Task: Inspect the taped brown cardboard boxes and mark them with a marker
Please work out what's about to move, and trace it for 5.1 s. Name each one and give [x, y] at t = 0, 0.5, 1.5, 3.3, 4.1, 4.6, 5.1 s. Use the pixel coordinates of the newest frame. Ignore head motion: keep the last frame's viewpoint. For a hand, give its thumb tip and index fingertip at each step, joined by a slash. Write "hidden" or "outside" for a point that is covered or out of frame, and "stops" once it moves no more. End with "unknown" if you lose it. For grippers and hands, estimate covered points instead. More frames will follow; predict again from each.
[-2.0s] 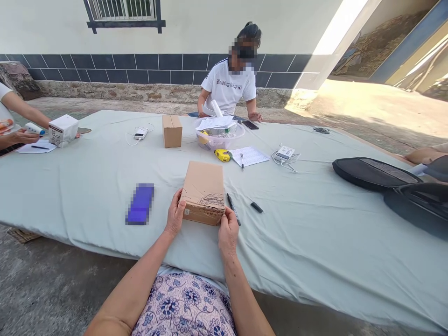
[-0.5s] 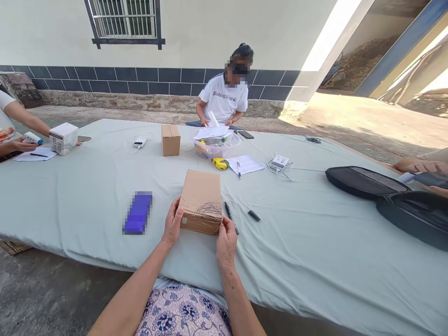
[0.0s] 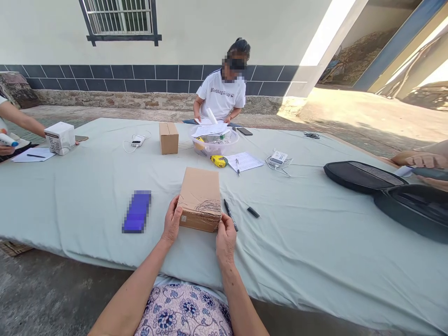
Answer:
left hand: [180, 204]/[181, 195] [180, 204]/[181, 195] [180, 204]/[181, 195] [123, 282]/[120, 259] [173, 209]/[171, 203] stops

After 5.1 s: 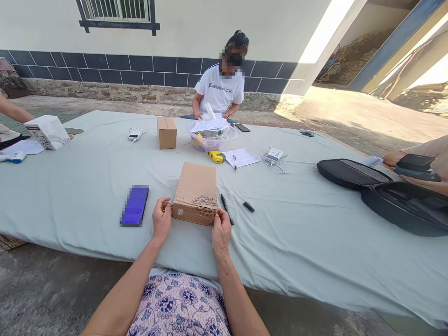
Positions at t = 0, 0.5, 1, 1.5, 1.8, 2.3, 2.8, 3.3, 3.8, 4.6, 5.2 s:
left hand: [170, 203]/[170, 200] [169, 206]/[173, 204] [169, 207]/[174, 206] [169, 208]/[174, 207] [169, 208]/[174, 207] [169, 208]/[174, 207] [169, 208]/[174, 207] [169, 207]/[174, 207] [167, 204]/[172, 203] [173, 218]/[164, 200] [188, 218]/[168, 195]
right hand: [216, 213]/[212, 209] [215, 214]/[212, 209] [215, 214]/[212, 210] [215, 215]/[212, 210] [214, 215]/[212, 210] [215, 216]/[212, 210] [215, 215]/[212, 210] [217, 214]/[214, 210] [219, 217]/[215, 206] [225, 229]/[234, 211] [215, 228]/[233, 212]

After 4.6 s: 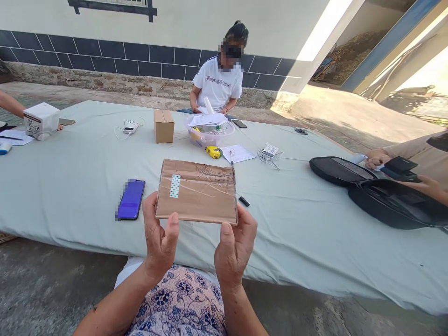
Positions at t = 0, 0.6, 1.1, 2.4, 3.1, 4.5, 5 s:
taped brown cardboard box with black scribbles: [197, 191] [200, 193] [204, 200] [199, 220] [201, 220] [213, 205] [198, 194]
left hand: [172, 211]/[163, 193] [186, 212]/[166, 189] [166, 195]/[174, 196] [192, 208]/[189, 200] [196, 206]/[190, 200] [180, 197]/[172, 189] [170, 191]/[184, 190]
right hand: [223, 223]/[233, 204] [213, 221]/[232, 206] [234, 213]/[235, 197] [226, 213]/[217, 206] [218, 209]/[213, 202] [261, 204]/[259, 201] [243, 208]/[242, 203]

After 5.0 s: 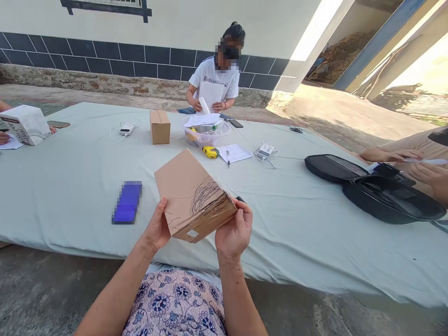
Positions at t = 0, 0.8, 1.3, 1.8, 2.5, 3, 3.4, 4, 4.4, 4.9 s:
taped brown cardboard box with black scribbles: [195, 196] [192, 212] [200, 210] [201, 203] [199, 194] [199, 177] [196, 175] [194, 176] [188, 193] [203, 194]
left hand: [166, 193]/[181, 192] [161, 230]/[163, 185] [174, 229]/[163, 182] [176, 217]/[164, 180] [169, 218]/[164, 187] [170, 213]/[166, 198] [164, 218]/[161, 201] [166, 216]/[163, 205] [155, 195]/[155, 198] [167, 199]/[179, 197]
right hand: [240, 209]/[238, 204] [222, 224]/[228, 193] [236, 220]/[235, 197] [229, 220]/[241, 194] [218, 221]/[238, 194] [236, 219]/[234, 197] [223, 217]/[226, 200] [221, 214]/[223, 200] [218, 219]/[229, 196] [217, 205]/[242, 178]

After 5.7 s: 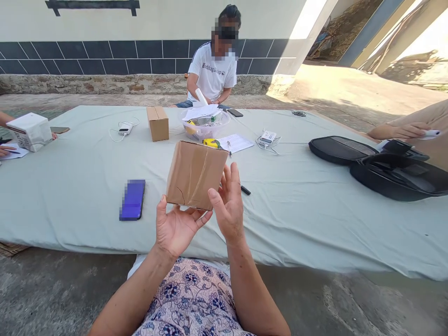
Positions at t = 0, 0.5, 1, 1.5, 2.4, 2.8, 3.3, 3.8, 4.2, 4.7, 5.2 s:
taped brown cardboard box with black scribbles: [197, 175] [191, 174] [182, 173] [190, 169] [185, 173] [189, 174] [183, 169] [194, 176] [194, 174] [196, 180] [190, 180]
left hand: [166, 191]/[185, 189] [164, 193]/[184, 180] [157, 191]/[183, 185] [158, 188]/[179, 183] [189, 206]/[158, 182] [188, 204]/[163, 181] [154, 187]/[167, 185] [159, 188]/[178, 190] [153, 194]/[165, 182] [166, 211]/[166, 181] [169, 198]/[165, 187]
right hand: [210, 189]/[233, 162] [175, 207]/[221, 176] [194, 202]/[214, 175] [203, 201]/[211, 179] [189, 210]/[187, 197] [188, 212]/[183, 198] [224, 200]/[226, 185] [230, 194]/[243, 174] [238, 199]/[238, 190] [239, 196]/[236, 189] [228, 196]/[224, 194]

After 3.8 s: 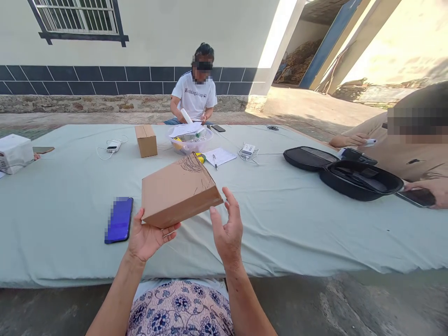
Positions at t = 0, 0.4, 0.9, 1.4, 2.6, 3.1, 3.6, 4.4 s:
taped brown cardboard box with black scribbles: [180, 191] [179, 190] [182, 195] [177, 196] [177, 208] [185, 204] [187, 198] [181, 200]
left hand: [145, 206]/[166, 206] [139, 213]/[153, 199] [152, 230]/[153, 199] [156, 216]/[152, 204] [126, 208]/[142, 199] [145, 216]/[147, 198] [151, 219]/[148, 203] [147, 212]/[143, 194]
right hand: [213, 207]/[223, 188] [220, 212]/[220, 203] [223, 208]/[220, 202] [213, 209]/[210, 207] [230, 209]/[211, 204] [213, 215]/[215, 201] [224, 208]/[219, 202] [219, 211]/[217, 199]

